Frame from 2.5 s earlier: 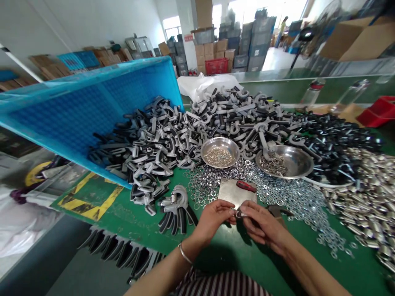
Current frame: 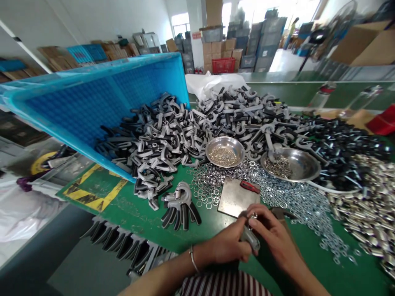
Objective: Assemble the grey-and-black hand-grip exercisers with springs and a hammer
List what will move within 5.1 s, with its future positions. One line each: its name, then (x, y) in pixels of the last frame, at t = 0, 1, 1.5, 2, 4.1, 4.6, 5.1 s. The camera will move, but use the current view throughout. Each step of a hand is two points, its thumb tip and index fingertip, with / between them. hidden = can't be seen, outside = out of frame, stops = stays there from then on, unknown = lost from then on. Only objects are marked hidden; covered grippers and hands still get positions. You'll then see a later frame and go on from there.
grey-and-black grip handle with spring slot: (249, 237) (232, 208) (239, 209) (231, 201) (238, 213) (229, 214) (235, 214)
shiny metal spring: (253, 216) (225, 194) (229, 196) (222, 181) hidden (219, 198) (227, 202)
black adjustment knob screw: hidden hidden hidden hidden (241, 214) (233, 215) (239, 217)
left hand: (255, 253)/(259, 224) (232, 196)/(233, 197) (236, 197)/(238, 198) (236, 183)/(236, 189) unknown
right hand: (252, 218)/(250, 217) (239, 201)/(234, 202) (241, 213)/(237, 206) (334, 197)/(326, 194) (249, 202)/(244, 225) (236, 223)/(239, 221) (241, 218)/(239, 236)

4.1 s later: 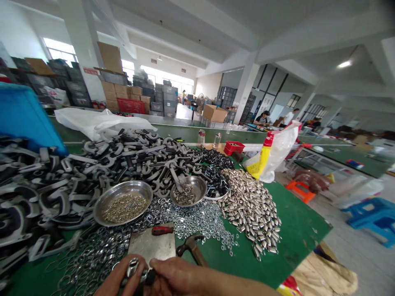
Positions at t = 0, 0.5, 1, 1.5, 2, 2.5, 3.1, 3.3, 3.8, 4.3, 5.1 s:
wooden-handled claw hammer: (199, 257) (199, 257) (199, 257) (199, 257) (199, 257) (199, 257) (203, 266) (200, 261) (197, 257) (187, 244) (169, 228)
grey-and-black grip handle with spring slot: (142, 281) (130, 294) (135, 290) (140, 285) (146, 281) (159, 266) (151, 258) (151, 258) (151, 258) (152, 258) (160, 264)
shiny metal spring: hidden (115, 277) (123, 278) (133, 269) (136, 269) (162, 244) (161, 244) (161, 244) (161, 244) (161, 243) (171, 248)
black adjustment knob screw: (150, 277) (140, 289) (145, 286) (148, 277) hidden hidden (156, 268) (156, 268) (157, 268) (157, 266) hidden
right hand: (151, 257)/outside outside/(145, 292) (136, 292)/outside (137, 286)/outside (142, 284)/(151, 295) (162, 273)/(163, 284) (206, 279)/(205, 269) (202, 271)/(201, 259) (193, 256)/(196, 266) (192, 254)/(192, 255) (170, 252)/(165, 242)

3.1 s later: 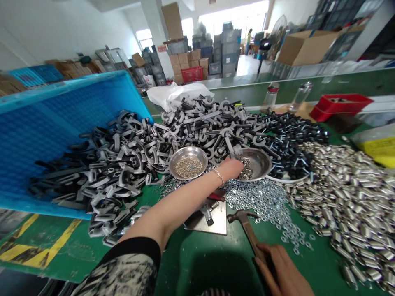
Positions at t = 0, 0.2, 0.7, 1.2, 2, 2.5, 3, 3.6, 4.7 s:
wooden-handled claw hammer: (256, 247) (253, 241) (251, 239) (240, 223) (220, 202) stops
grey-and-black grip handle with spring slot: (206, 212) (206, 212) (206, 213) (207, 214) (213, 222) (211, 219) (209, 215) (202, 250) (212, 248)
grey-and-black curved grip handle: hidden hidden hidden hidden hidden hidden hidden (180, 245) (204, 252)
shiny metal spring: (214, 206) (214, 206) (215, 206) (215, 205) (223, 214) (222, 207) (220, 200) (203, 214) (218, 251)
left hand: (237, 170)/(238, 173) (243, 167)/(243, 168) (201, 204)/(200, 207) (208, 209)/(208, 206) (211, 242)/(201, 204) (182, 145)/(183, 142) (185, 134)/(183, 130) (172, 230)/(181, 229) (205, 282)/(200, 244)
right hand: (257, 260)/(257, 249) (254, 249)/(254, 237) (245, 233)/(247, 242) (244, 232)/(244, 231) (221, 219)/(218, 208) unknown

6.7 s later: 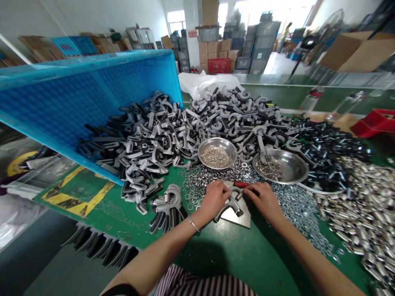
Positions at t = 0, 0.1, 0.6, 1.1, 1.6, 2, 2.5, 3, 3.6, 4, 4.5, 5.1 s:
wooden-handled claw hammer: (283, 223) (282, 223) (281, 220) (270, 209) (295, 232) stops
red-handled screwdriver: (240, 184) (240, 184) (240, 184) (240, 184) (240, 184) (252, 175) (248, 182) (237, 184) (246, 170) (247, 172) (248, 175) (249, 178)
grey-and-black grip handle with spring slot: (235, 206) (235, 206) (237, 207) (236, 207) (234, 211) (235, 211) (235, 214) (234, 213) (235, 210) (235, 210) (235, 210) (235, 214)
grey-and-black curved grip handle: (221, 211) (220, 212) (220, 211) (219, 210) (218, 210) (221, 203) hidden hidden (219, 209) stops
shiny metal spring: (239, 197) (238, 197) (239, 196) (234, 194) (229, 191) stops
left hand: (230, 192)/(228, 194) (230, 192)/(228, 194) (232, 197)/(232, 197) (231, 208)/(234, 198) (222, 197)/(221, 183) (227, 207)/(227, 194) (229, 206)/(225, 194) (228, 205)/(226, 194) (212, 162)/(212, 165) (211, 156)/(210, 158) (214, 153)/(215, 154) (224, 195)/(224, 196)
right hand: (245, 190)/(244, 192) (245, 190)/(244, 193) (267, 208)/(274, 209) (268, 212)/(266, 213) (265, 199)/(263, 194) (249, 182)/(252, 182) (239, 185)/(241, 187) (230, 188)/(232, 190) (245, 171)/(244, 171) (219, 163)/(220, 164) (219, 154)/(221, 155) (230, 200)/(229, 201)

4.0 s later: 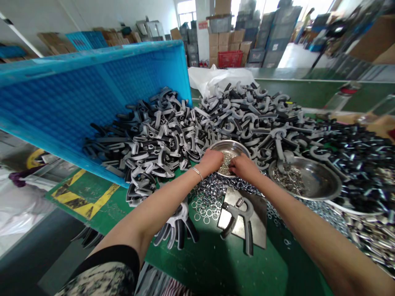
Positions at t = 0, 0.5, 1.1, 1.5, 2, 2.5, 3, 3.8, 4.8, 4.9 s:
grey-and-black grip handle with spring slot: (248, 228) (248, 228) (248, 232) (246, 231) (247, 233) (250, 233) (250, 232) (239, 235) (254, 234) (254, 234)
shiny metal spring: (239, 202) (239, 202) (240, 204) (241, 203) (240, 204) (241, 204) (241, 204) (232, 207) (240, 206) (241, 207)
left hand: (221, 162)/(220, 163) (225, 160)/(226, 160) (236, 210)/(235, 211) (240, 213)/(237, 211) (231, 224)/(243, 214) (233, 225)/(244, 214) (235, 221)/(244, 214) (228, 220)/(229, 211) (241, 219)/(237, 210) (241, 221)/(237, 211)
right hand: (229, 169)/(230, 170) (230, 160)/(233, 161) (243, 215)/(241, 216) (252, 228)/(240, 216) (257, 232)/(241, 216) (261, 234)/(242, 218) (262, 219)/(256, 217) (248, 215)/(246, 211) (260, 213)/(258, 216) (256, 215)/(255, 218)

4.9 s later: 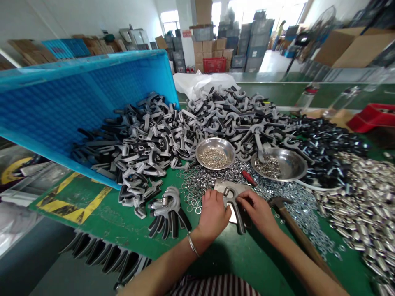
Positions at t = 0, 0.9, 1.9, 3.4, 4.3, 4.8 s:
wooden-handled claw hammer: (297, 230) (297, 230) (301, 225) (270, 211) (258, 191) hidden
left hand: (229, 206)/(225, 198) (212, 158)/(212, 158) (222, 169)/(223, 172) (232, 186)/(231, 189) (229, 207)/(225, 195) (226, 216)/(221, 212)
right hand: (241, 198)/(240, 201) (238, 209)/(229, 201) (304, 237)/(310, 238) (269, 210)/(264, 222) (257, 190)/(258, 201) unknown

